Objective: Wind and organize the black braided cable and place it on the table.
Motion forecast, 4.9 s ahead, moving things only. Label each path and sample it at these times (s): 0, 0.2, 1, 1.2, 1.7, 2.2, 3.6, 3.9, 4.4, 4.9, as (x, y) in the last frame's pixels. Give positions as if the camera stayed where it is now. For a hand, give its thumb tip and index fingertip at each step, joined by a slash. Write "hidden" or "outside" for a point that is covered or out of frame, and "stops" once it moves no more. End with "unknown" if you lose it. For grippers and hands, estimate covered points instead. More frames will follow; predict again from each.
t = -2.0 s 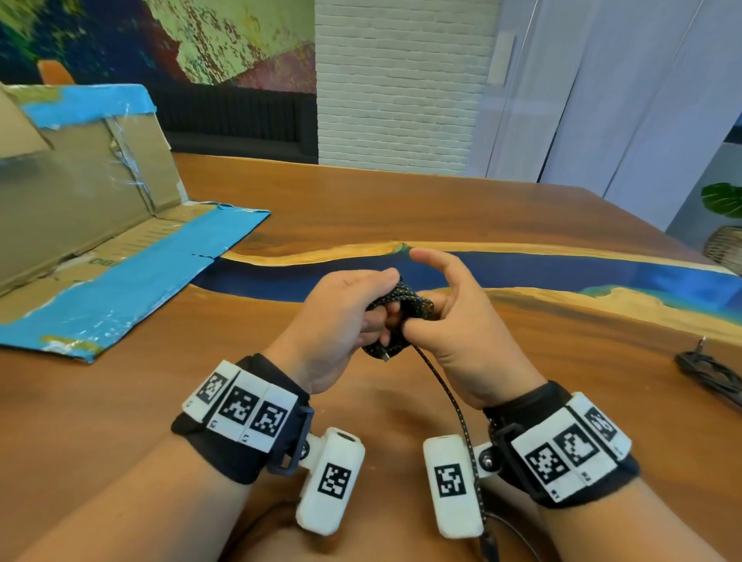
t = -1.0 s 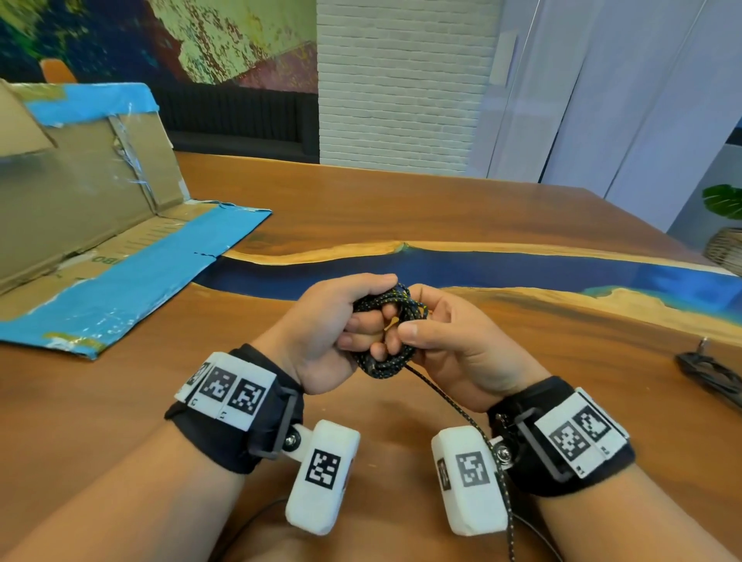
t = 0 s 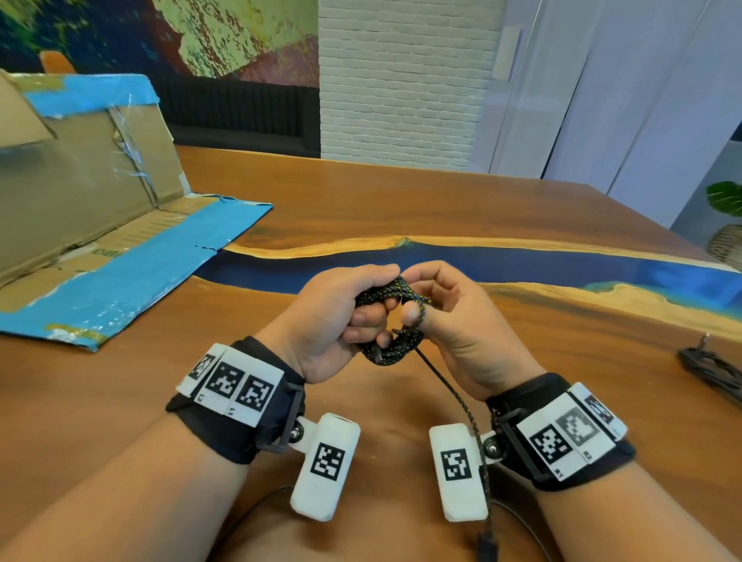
black braided USB cable: (390, 321) (387, 306) (410, 300) (402, 304) (395, 318) (427, 324) (368, 269) (387, 282) (373, 293) (371, 295)
left hand: (395, 266)/(392, 305) (385, 254)/(385, 291) (398, 251)/(413, 292) (388, 251)/(400, 291) (392, 269)/(398, 307) (420, 276)/(424, 320) (341, 219)/(361, 251) (368, 236)/(384, 266) (364, 237)/(370, 276) (369, 253)/(368, 288)
right hand: (392, 306)/(401, 281) (413, 279)/(413, 243) (451, 265)/(429, 270) (450, 256)/(419, 264) (428, 263)/(423, 272) (460, 287)/(438, 259) (417, 297)/(420, 310) (391, 297)/(394, 298) (457, 259)/(443, 273) (451, 269)/(448, 283)

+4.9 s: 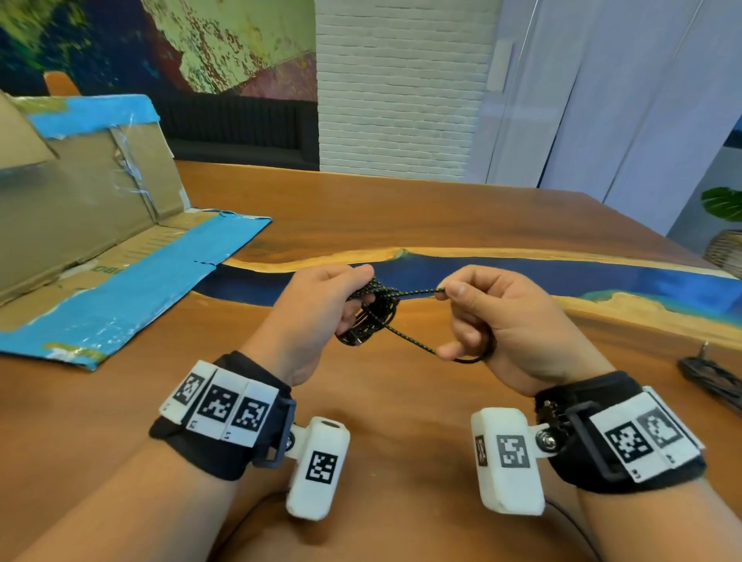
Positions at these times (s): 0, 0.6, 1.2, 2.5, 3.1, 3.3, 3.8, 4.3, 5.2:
black braided USB cable: (369, 311) (373, 312) (365, 305) (406, 309) (399, 307) (385, 295) (351, 276) (394, 287) (406, 298)
left hand: (365, 269)/(365, 303) (385, 304)/(388, 288) (379, 282)/(382, 288) (406, 300)/(414, 284) (393, 284)/(403, 286) (378, 275)/(389, 284) (346, 257)/(358, 268) (390, 268)/(406, 294) (402, 281)/(411, 302)
right hand: (447, 284)/(445, 298) (465, 288)/(457, 304) (470, 279)/(458, 294) (406, 325)/(392, 307) (399, 316)/(409, 285) (441, 277)/(432, 244) (443, 284)/(429, 274) (411, 299)/(399, 307) (404, 306)/(426, 258)

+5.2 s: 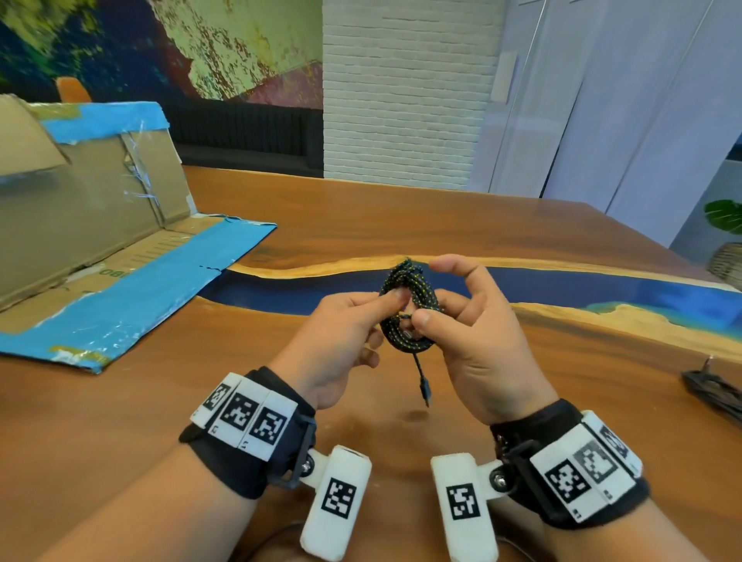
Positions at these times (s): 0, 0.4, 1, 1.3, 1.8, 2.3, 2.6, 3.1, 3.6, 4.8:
black braided USB cable: (410, 307) (410, 315) (434, 287) (444, 276) (427, 290) (416, 298) (400, 306) (402, 303) (414, 299) (440, 291)
left hand: (407, 290)/(415, 311) (402, 312)/(402, 295) (364, 273)/(380, 250) (341, 265)/(353, 251) (388, 300)/(408, 303) (376, 255)/(427, 289) (411, 294)/(421, 307) (328, 254)/(359, 265) (363, 271)/(371, 270) (376, 284)/(378, 286)
right hand: (409, 316)/(431, 268) (404, 323)/(418, 262) (439, 289)/(453, 262) (454, 280)/(467, 251) (451, 288)/(443, 255) (432, 298)/(425, 277) (418, 306)/(415, 286) (425, 306)/(422, 282) (434, 298)/(429, 272) (460, 279)/(455, 255)

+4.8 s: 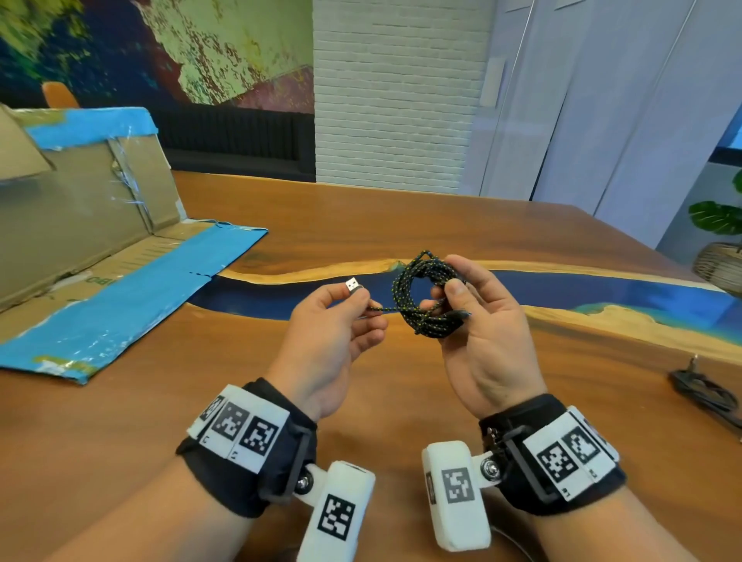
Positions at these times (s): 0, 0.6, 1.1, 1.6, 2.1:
black braided USB cable: (430, 295) (425, 307) (421, 316) (398, 330) (389, 329)
left hand: (366, 289)/(368, 291) (392, 319)/(417, 310) (382, 309)/(391, 278) (399, 301)/(402, 268) (381, 301)/(371, 298)
right hand: (450, 284)/(445, 259) (446, 289)/(430, 266) (435, 294)/(423, 278) (409, 311)/(399, 295) (399, 316)/(398, 295)

